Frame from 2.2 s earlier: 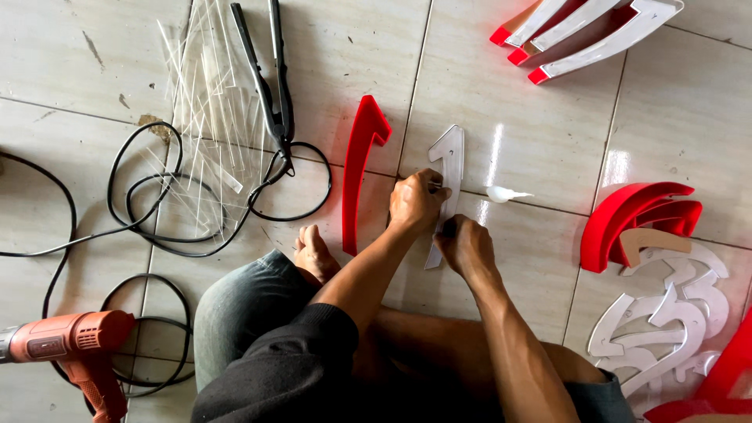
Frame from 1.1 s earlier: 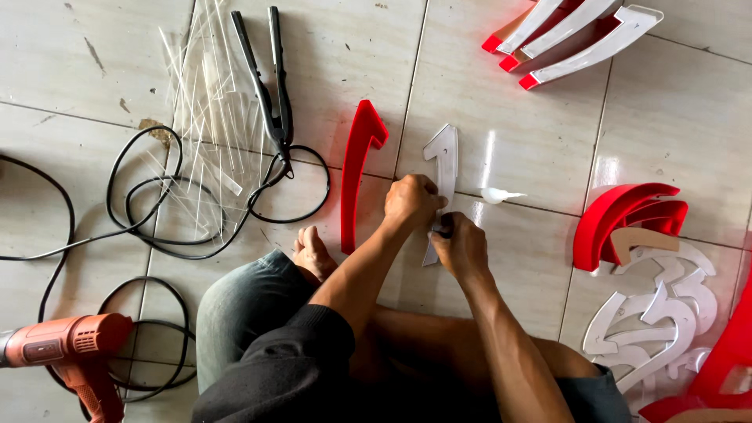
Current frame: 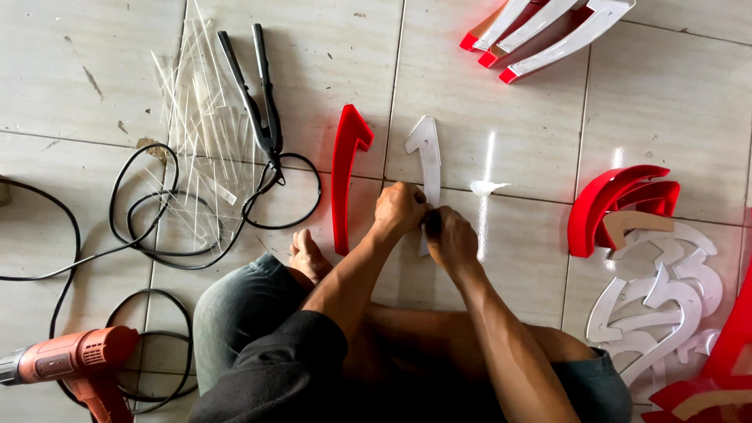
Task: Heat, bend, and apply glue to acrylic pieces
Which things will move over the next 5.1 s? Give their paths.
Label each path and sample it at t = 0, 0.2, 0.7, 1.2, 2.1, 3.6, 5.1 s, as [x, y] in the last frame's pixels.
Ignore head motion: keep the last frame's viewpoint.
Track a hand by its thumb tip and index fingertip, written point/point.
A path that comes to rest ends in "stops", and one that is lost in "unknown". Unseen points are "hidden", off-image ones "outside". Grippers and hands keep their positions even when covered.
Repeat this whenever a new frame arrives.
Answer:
small white glue bottle: [484, 187] [484, 187] [486, 189] [460, 216] [463, 230] [495, 185] [495, 184]
left hand: [427, 208]/[424, 202] [425, 200]/[421, 193] [426, 202]/[421, 194] [433, 204]/[424, 196] [436, 203]/[421, 194] [425, 203]/[416, 193] [419, 195]/[417, 189]
right hand: [427, 221]/[433, 223] [427, 221]/[432, 215] [469, 200]/[495, 175] [451, 231]/[459, 214] [468, 246]/[461, 242] [481, 197]/[503, 180] [423, 207]/[423, 184]

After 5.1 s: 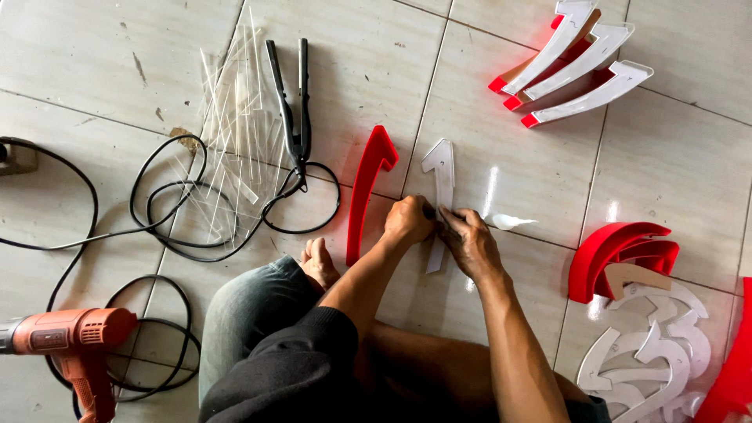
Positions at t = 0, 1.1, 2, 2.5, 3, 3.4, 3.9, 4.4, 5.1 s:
white acrylic number 1 piece: [444, 194] [445, 196] [443, 177] stops
red acrylic number 1 shell: [363, 188] [363, 188] [363, 188] [363, 188] [363, 188] [363, 188] [365, 182] [388, 225] [359, 251]
left hand: [434, 220]/[432, 214] [435, 220]/[431, 211] [169, 316]/[165, 298] [215, 229]/[201, 212] [210, 225]/[209, 215] [231, 247]/[222, 242] [227, 242]/[220, 235] [215, 236]/[213, 233] [328, 243]/[336, 207]
right hand: [438, 232]/[440, 210] [443, 260]/[454, 239] [254, 359]/[261, 302] [348, 378]/[339, 317] [338, 351]/[335, 339] [376, 211]/[345, 188] [374, 191]/[356, 168] [380, 217]/[400, 199] [397, 247]/[397, 214]

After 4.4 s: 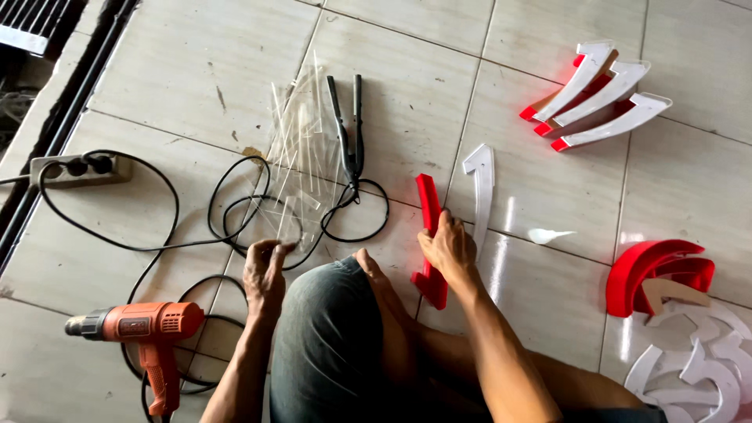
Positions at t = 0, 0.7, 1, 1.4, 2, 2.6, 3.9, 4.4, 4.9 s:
white acrylic number 1 piece: [484, 197] [484, 197] [484, 197] [484, 197] [484, 197] [484, 197] [488, 187] [488, 159] [488, 159]
red acrylic number 1 shell: [431, 241] [426, 251] [426, 241] [424, 231] [425, 232] [424, 231] [424, 213] stops
bunch of clear acrylic strips: [303, 150] [303, 150] [303, 150] [304, 144] [282, 153] [280, 151] [282, 167] stops
left hand: [285, 243]/[282, 240] [401, 243]/[405, 213] [270, 219]/[281, 188] [312, 140]/[304, 117] [282, 154]/[274, 151] [275, 159]/[279, 160] [467, 282]/[480, 258] [461, 260]/[474, 249] [313, 225]/[302, 189]
right hand: [425, 233]/[443, 216] [460, 248]/[456, 221] [417, 297]/[429, 252] [406, 293]/[420, 242] [408, 296]/[420, 245] [404, 290]/[419, 242] [582, 284]/[571, 281] [539, 271]/[533, 267] [536, 276]/[530, 268]

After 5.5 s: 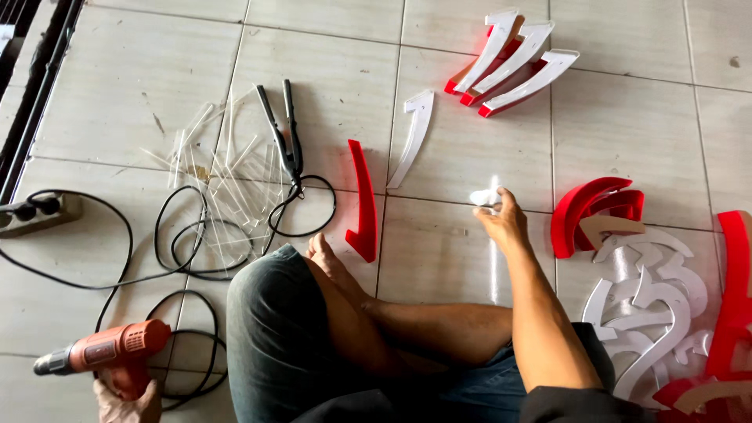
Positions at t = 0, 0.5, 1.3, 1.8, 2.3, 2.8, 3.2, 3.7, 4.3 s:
small white glue bottle: [485, 197] [518, 187] [523, 178] stops
orange heat gun: [113, 350] [108, 314] [467, 210] stops
left hand: [156, 383]/[115, 374] [124, 374]/[109, 360] [436, 229]/[422, 221] [438, 225]/[424, 219] [444, 227]/[427, 220] stops
right hand: [478, 211]/[497, 193] [506, 188]/[515, 183] [516, 214]/[520, 180] [491, 216]/[483, 187] [490, 217]/[483, 194] stops

